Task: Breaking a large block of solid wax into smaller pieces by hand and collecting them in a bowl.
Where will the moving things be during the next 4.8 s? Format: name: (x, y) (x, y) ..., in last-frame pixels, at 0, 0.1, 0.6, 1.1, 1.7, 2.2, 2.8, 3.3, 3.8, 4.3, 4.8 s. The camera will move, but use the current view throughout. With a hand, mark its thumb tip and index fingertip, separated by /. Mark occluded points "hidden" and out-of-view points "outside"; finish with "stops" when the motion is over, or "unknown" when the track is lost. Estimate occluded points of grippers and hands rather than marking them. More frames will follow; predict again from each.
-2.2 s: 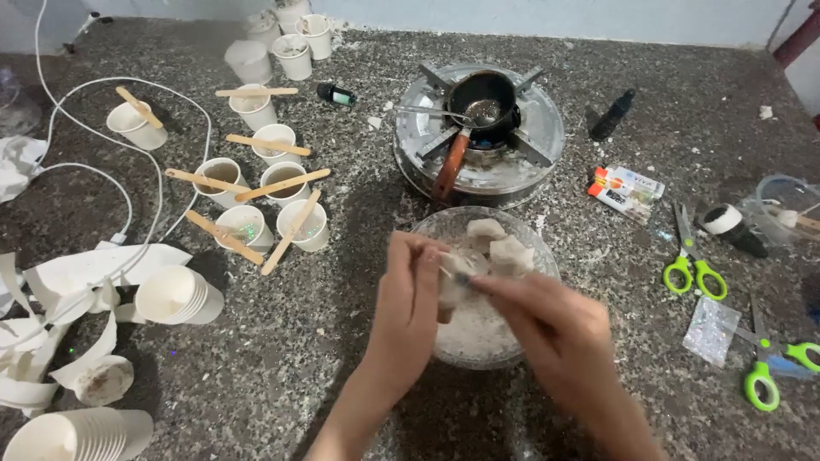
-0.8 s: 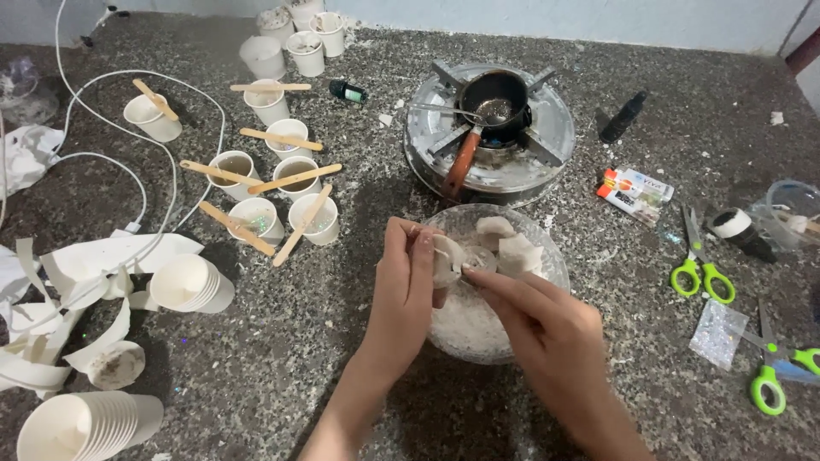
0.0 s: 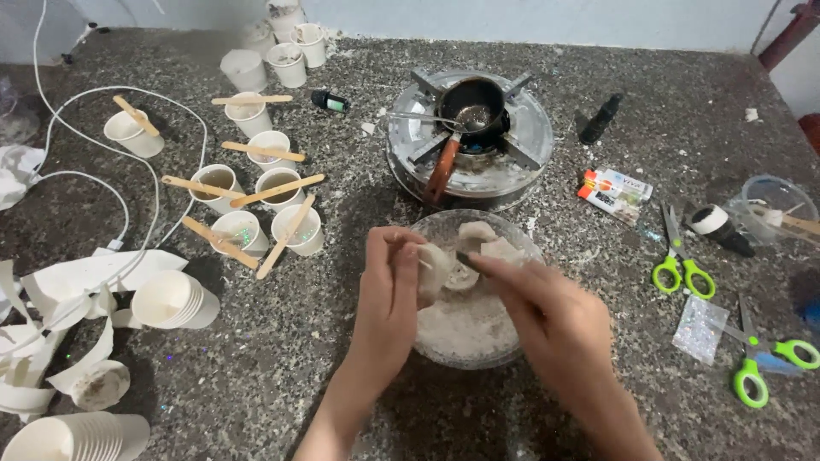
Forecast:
round white wax block: (432, 269) (426, 261) (428, 269) (447, 277) (449, 282) (455, 287) (446, 286) (448, 287) (447, 289) stops
small metal blade: (465, 260) (464, 260) (451, 275) (454, 301) (455, 305) (479, 275) (470, 293) (470, 298) (469, 291) (472, 291) (466, 303)
left hand: (406, 248)/(423, 247) (402, 243)/(419, 241) (428, 262)/(444, 257) (433, 265)/(459, 259) (446, 277)/(452, 266) (446, 283)/(452, 262) (451, 263)/(449, 274) (436, 301)/(441, 273) (438, 300)/(439, 275) (437, 308)/(444, 276) (437, 309)/(439, 277)
right hand: (497, 285)/(476, 258) (499, 288)/(476, 261) (481, 307)/(457, 277) (473, 317)/(470, 318) (470, 320)/(460, 277) (493, 298)/(481, 255) (477, 309)/(463, 264) (481, 312)/(460, 261) (481, 311)/(463, 268) (483, 307)/(461, 282) (476, 317)/(457, 269)

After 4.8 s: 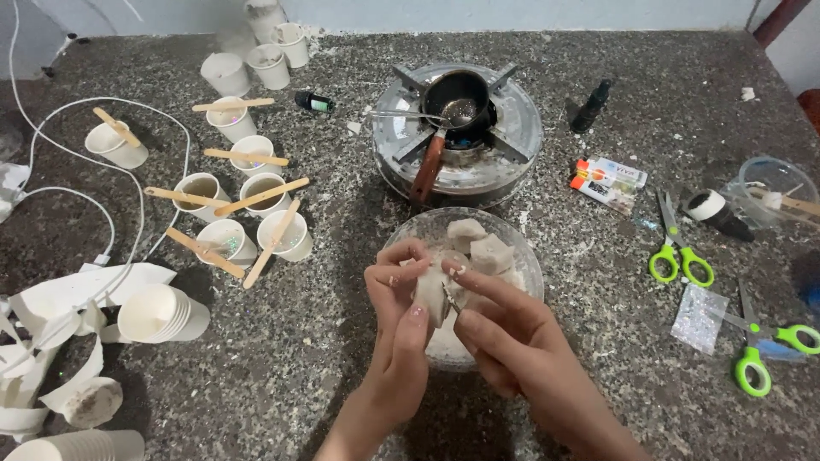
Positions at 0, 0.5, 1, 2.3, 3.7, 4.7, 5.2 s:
round white wax block: (432, 293) (434, 300) (427, 293) (428, 299) (402, 261) (436, 261) (409, 248)
small metal blade: (452, 301) (461, 285) (442, 297) (445, 293) (481, 282) (474, 274) (465, 272)
left hand: (421, 310)/(422, 276) (432, 279)/(430, 277) (418, 307)/(412, 279) (415, 314)/(417, 283) (386, 261)/(408, 238) (455, 283)/(432, 232) (394, 250)/(409, 220)
right hand: (462, 315)/(443, 267) (474, 303)/(454, 268) (463, 314)/(455, 315) (463, 313)/(469, 332) (487, 291)/(464, 278) (485, 292)/(474, 253) (482, 292)/(464, 262)

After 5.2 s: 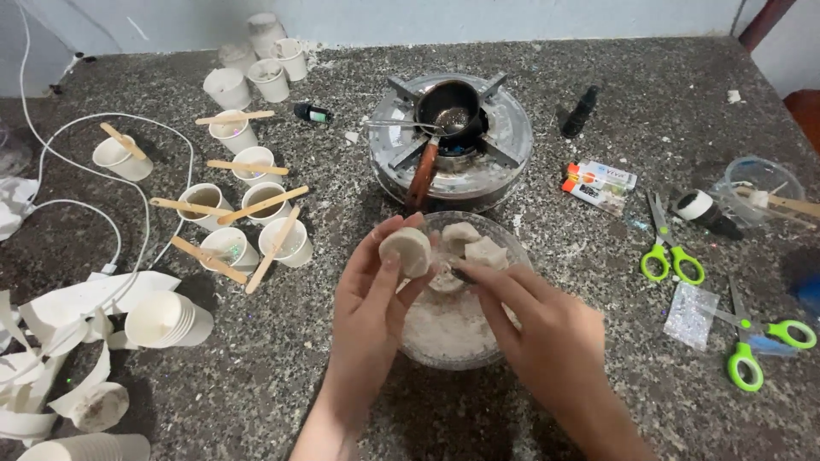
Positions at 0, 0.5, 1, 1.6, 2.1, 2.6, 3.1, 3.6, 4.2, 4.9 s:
round white wax block: (406, 252) (422, 261) (438, 268) (440, 268) (439, 269) (441, 272) (437, 268) (421, 256) (424, 261) (421, 268)
small metal blade: (461, 274) (460, 272) (468, 289) (471, 294) (470, 295) (480, 280) (490, 269) (459, 280) (439, 284) (435, 291)
left hand: (392, 254)/(406, 225) (435, 270)/(431, 229) (444, 280)/(444, 239) (443, 281)/(440, 234) (442, 280)/(441, 234) (446, 280)/(449, 238) (444, 282)/(426, 248) (404, 240)/(412, 234) (403, 231)/(432, 249) (402, 245)/(419, 266)
right hand: (478, 293)/(459, 265) (473, 297)/(463, 257) (480, 302)/(464, 256) (479, 304)/(462, 258) (479, 305)/(461, 256) (485, 296)/(467, 267) (495, 282)/(474, 255) (467, 295)/(449, 269) (457, 294)/(437, 283) (455, 307)/(442, 299)

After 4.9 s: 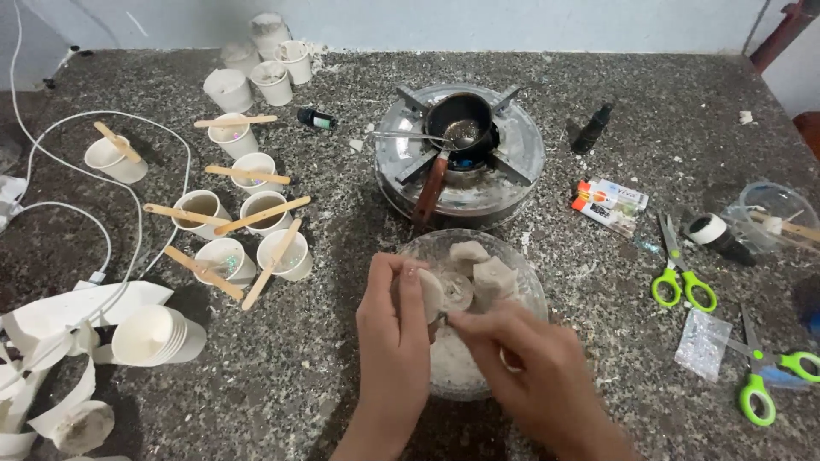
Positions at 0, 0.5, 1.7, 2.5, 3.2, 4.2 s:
small metal blade: (443, 319) (462, 298) (440, 321) (432, 328) (464, 302) (460, 305)
left hand: (410, 270)/(427, 292) (424, 271)/(442, 288) (408, 269)/(429, 279) (401, 270)/(422, 277) (412, 272)/(438, 278) (426, 275)/(446, 283)
right hand: (463, 337)/(450, 328) (479, 319)/(469, 312) (461, 335)/(452, 330) (453, 344)/(441, 336) (481, 321)/(472, 318) (476, 321)/(469, 317)

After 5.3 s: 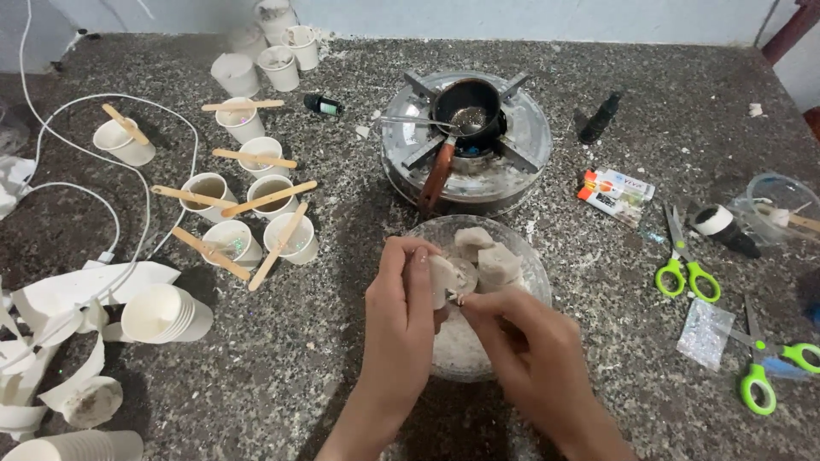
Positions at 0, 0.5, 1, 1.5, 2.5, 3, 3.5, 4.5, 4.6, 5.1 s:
round white wax block: (441, 280) (441, 282) (429, 276) (435, 280) (431, 280) (431, 280) (437, 283) (459, 303) (453, 299) (412, 271)
small metal blade: (454, 300) (469, 287) (438, 313) (444, 305) (443, 310) (440, 312) (449, 307) (488, 268) (497, 264) (474, 275)
left hand: (422, 253)/(444, 267) (417, 256)/(444, 267) (404, 255)/(427, 259) (409, 255)/(436, 263) (405, 255)/(432, 262) (408, 259)/(432, 266) (411, 256)/(440, 267) (450, 268)/(465, 290) (442, 273)/(463, 286) (429, 253)/(426, 254)
right hand: (471, 314)/(461, 312) (484, 306)/(480, 301) (459, 326)/(447, 319) (465, 321)/(453, 316) (464, 326)/(452, 319) (461, 327)/(449, 320) (467, 322)/(458, 314) (508, 285)/(502, 279) (512, 282)/(508, 276) (487, 296)/(483, 286)

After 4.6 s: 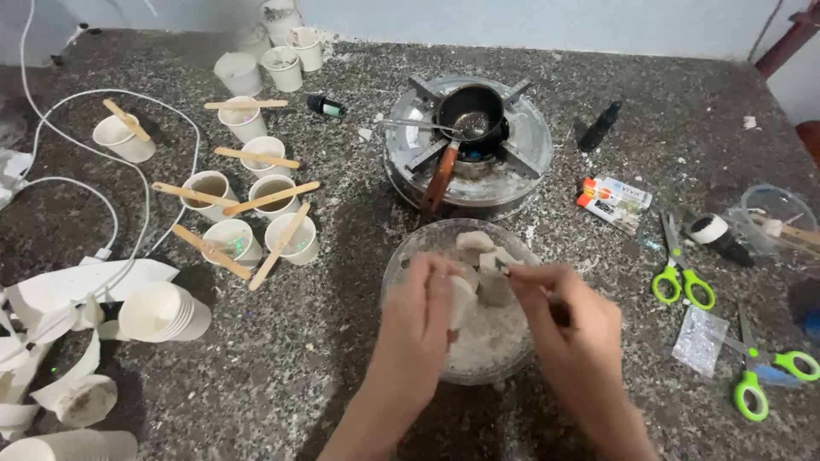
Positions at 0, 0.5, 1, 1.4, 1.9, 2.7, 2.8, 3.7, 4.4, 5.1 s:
round white wax block: (459, 301) (419, 272) (437, 271) (445, 281) (456, 288) (451, 286) (452, 289) (443, 284) (460, 295) (446, 283)
small metal blade: (502, 268) (480, 277) (485, 282) (448, 312) (481, 275) (460, 297) (465, 295) (446, 312) (495, 276) (450, 309)
left hand: (448, 275)/(469, 288) (436, 254)/(433, 256) (425, 253)/(447, 251) (428, 257)/(454, 260) (437, 266)/(461, 269) (429, 267)/(455, 264) (435, 269)/(458, 267) (419, 267)/(442, 260) (441, 277)/(466, 273) (422, 268)/(449, 264)
right hand: (517, 286)/(513, 279) (492, 299)/(488, 289) (496, 305)/(493, 293) (469, 330)/(460, 323) (497, 299)/(494, 290) (481, 315)/(468, 307) (480, 314)/(470, 305) (468, 332)/(454, 324) (510, 294)/(510, 288) (470, 328)/(461, 321)

